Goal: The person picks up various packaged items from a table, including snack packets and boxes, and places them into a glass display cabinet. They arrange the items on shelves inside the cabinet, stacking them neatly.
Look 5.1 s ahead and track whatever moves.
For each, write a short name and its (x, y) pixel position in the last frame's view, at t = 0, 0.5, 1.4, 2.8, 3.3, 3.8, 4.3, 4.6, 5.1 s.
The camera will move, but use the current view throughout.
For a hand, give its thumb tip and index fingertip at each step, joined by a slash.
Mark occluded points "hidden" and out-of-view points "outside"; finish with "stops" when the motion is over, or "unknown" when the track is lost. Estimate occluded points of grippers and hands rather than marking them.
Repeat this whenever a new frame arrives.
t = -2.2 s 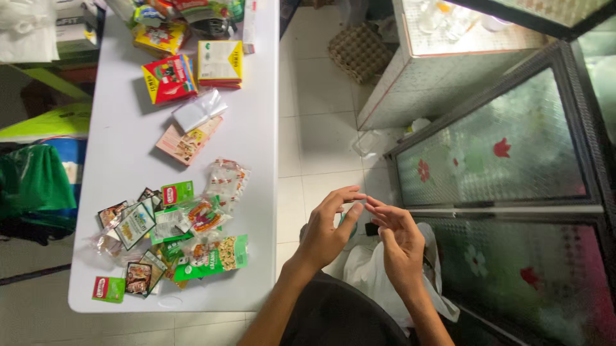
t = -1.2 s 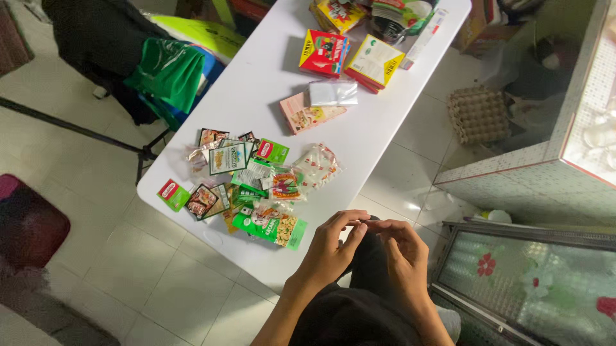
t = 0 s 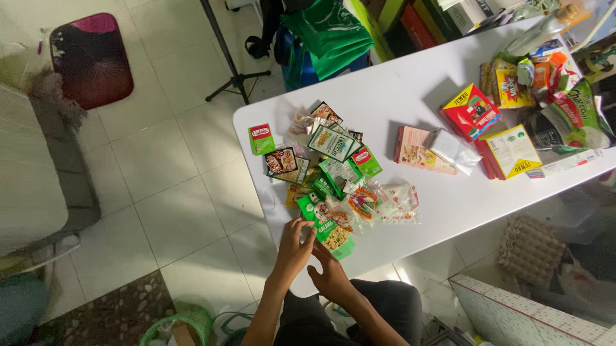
yellow Sasa seasoning packet: (297, 192) (297, 192) (297, 192) (284, 148) (284, 171) (299, 185) (310, 195) (314, 204) (363, 265)
green peanut packet: (324, 225) (344, 211) (345, 193) stops
small clear bag with beige contents: (341, 217) (348, 206) (346, 186) stops
left hand: (314, 229)/(310, 222) (335, 216)/(329, 208) (310, 202)/(308, 195) (292, 168)/(288, 165) (291, 197)/(297, 198) (297, 187)/(280, 162) (300, 199)/(289, 164) (307, 198)/(290, 173) (321, 219)/(318, 213)
right hand: (309, 269)/(306, 244) (324, 252)/(337, 222) (322, 217)/(320, 206) (302, 191)/(307, 172) (313, 199)/(305, 189) (319, 220)/(318, 206) (319, 231)/(321, 216) (330, 230)/(325, 217) (354, 259)/(342, 256)

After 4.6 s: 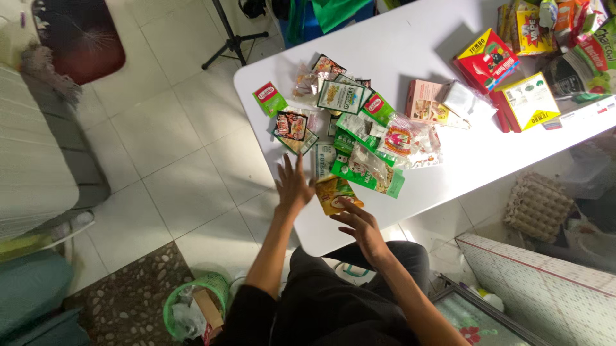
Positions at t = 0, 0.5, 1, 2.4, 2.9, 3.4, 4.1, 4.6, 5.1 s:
yellow Sasa seasoning packet: (337, 194) (354, 221) (452, 271) (466, 323) (463, 312) (461, 314) (466, 313) (461, 332) outside
left hand: (317, 178)/(298, 152) (337, 203)/(332, 196) (425, 267)/(428, 234) (484, 303)/(465, 297) (483, 296)/(466, 290) (475, 279)/(460, 285) (455, 315)/(443, 297) (435, 329)/(435, 312) outside
right hand: (345, 213)/(339, 198) (374, 243)/(360, 240) (475, 296)/(466, 278) (481, 317)/(452, 297) (481, 319)/(450, 291) (490, 326)/(452, 292) (500, 328)/(469, 297) (505, 343)/(474, 315) outside

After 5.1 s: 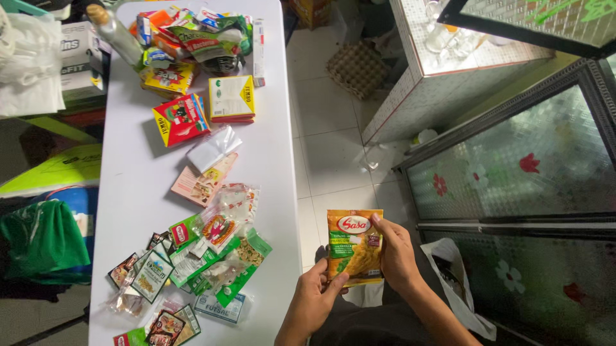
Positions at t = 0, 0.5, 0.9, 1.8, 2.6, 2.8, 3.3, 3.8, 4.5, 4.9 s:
yellow Sasa seasoning packet: (355, 247) (393, 242) (400, 252) outside outside outside outside outside outside outside
left hand: (346, 275)/(346, 266) (376, 262)/(371, 249) (396, 231)/(395, 229) outside/(486, 344) outside outside outside outside outside outside
right hand: (377, 218)/(357, 224) (424, 221)/(399, 217) (433, 233)/(408, 231) outside outside outside outside outside outside outside

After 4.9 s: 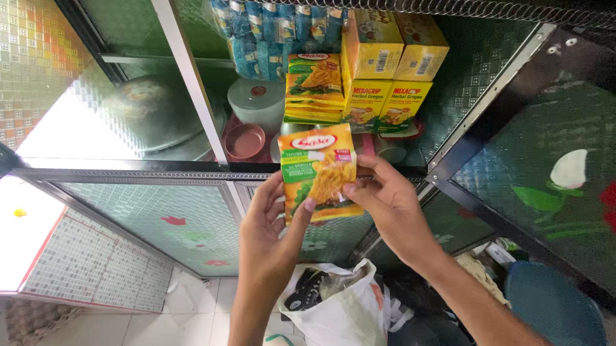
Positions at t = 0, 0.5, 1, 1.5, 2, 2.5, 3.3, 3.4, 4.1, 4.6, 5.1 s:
yellow Sasa seasoning packet: (321, 175) (305, 109) (304, 56) (296, 72) (301, 68) (294, 60) (294, 74) (296, 77) (293, 71) (291, 66) (298, 58)
left hand: (311, 205)/(292, 175) (296, 136)/(269, 100) (287, 83)/(272, 48) (293, 82)/(271, 55) (294, 77)/(279, 59) (275, 75)/(273, 82) (278, 70)/(274, 83) (278, 68)/(275, 81) (289, 87)/(274, 84) (278, 78)/(272, 70) (280, 75)/(279, 73)
right hand: (346, 189)/(343, 161) (331, 133)/(341, 99) (323, 104)/(321, 72) (316, 100)/(314, 78) (303, 101)/(308, 79) (286, 59)/(283, 48) (285, 52)/(299, 56) (283, 51)/(299, 57) (289, 52)/(299, 54) (297, 44)/(299, 42) (291, 74)/(295, 67)

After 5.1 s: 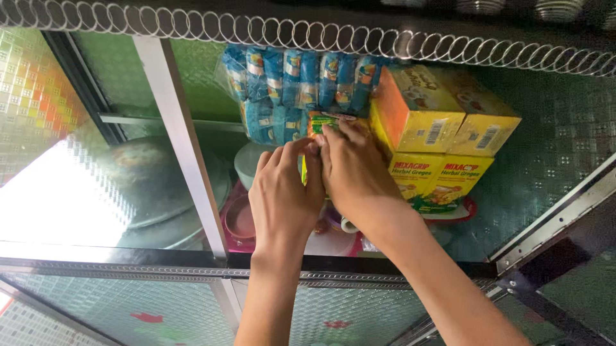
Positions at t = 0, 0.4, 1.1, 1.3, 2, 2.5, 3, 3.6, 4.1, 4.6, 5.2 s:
yellow Sasa seasoning packet: (334, 125) (340, 135) (362, 129) (361, 127) (345, 127) stops
left hand: (311, 147)/(310, 143) (310, 151)/(306, 145) (354, 132)/(353, 113) (353, 135)/(352, 113) (340, 161)/(330, 132) (331, 211)/(320, 181) (332, 218)/(326, 190) (370, 334)/(342, 258) outside unknown
right hand: (324, 143)/(328, 133) (337, 209)/(340, 175) (330, 211)/(353, 169) (334, 209)/(354, 167) (334, 222)/(355, 170) (334, 217)/(352, 173) (335, 219)/(337, 200) (374, 328)/(349, 274) outside outside unknown

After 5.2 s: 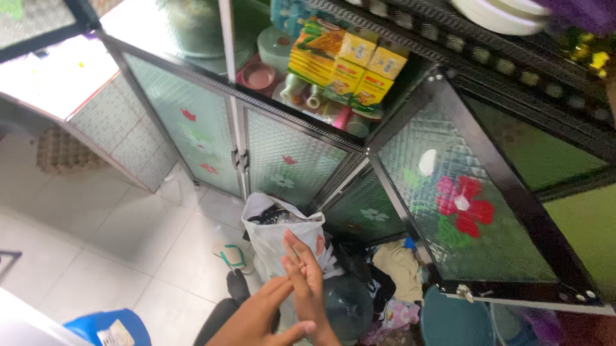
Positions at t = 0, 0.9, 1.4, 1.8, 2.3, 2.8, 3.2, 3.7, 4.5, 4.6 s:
left hand: (310, 331)/(304, 277) (104, 253)/(103, 231) (25, 268)/(29, 248) (18, 277)/(24, 260) (27, 302)/(27, 287) (2, 317)/(1, 306) (10, 314)/(7, 309) (21, 340)/(20, 342) outside outside
right hand: (290, 262)/(289, 235) (154, 231)/(147, 221) (72, 245)/(65, 240) (57, 248)/(49, 244) (51, 281)/(50, 279) (34, 286)/(35, 287) (38, 282)/(39, 287) (56, 313)/(56, 318) outside outside

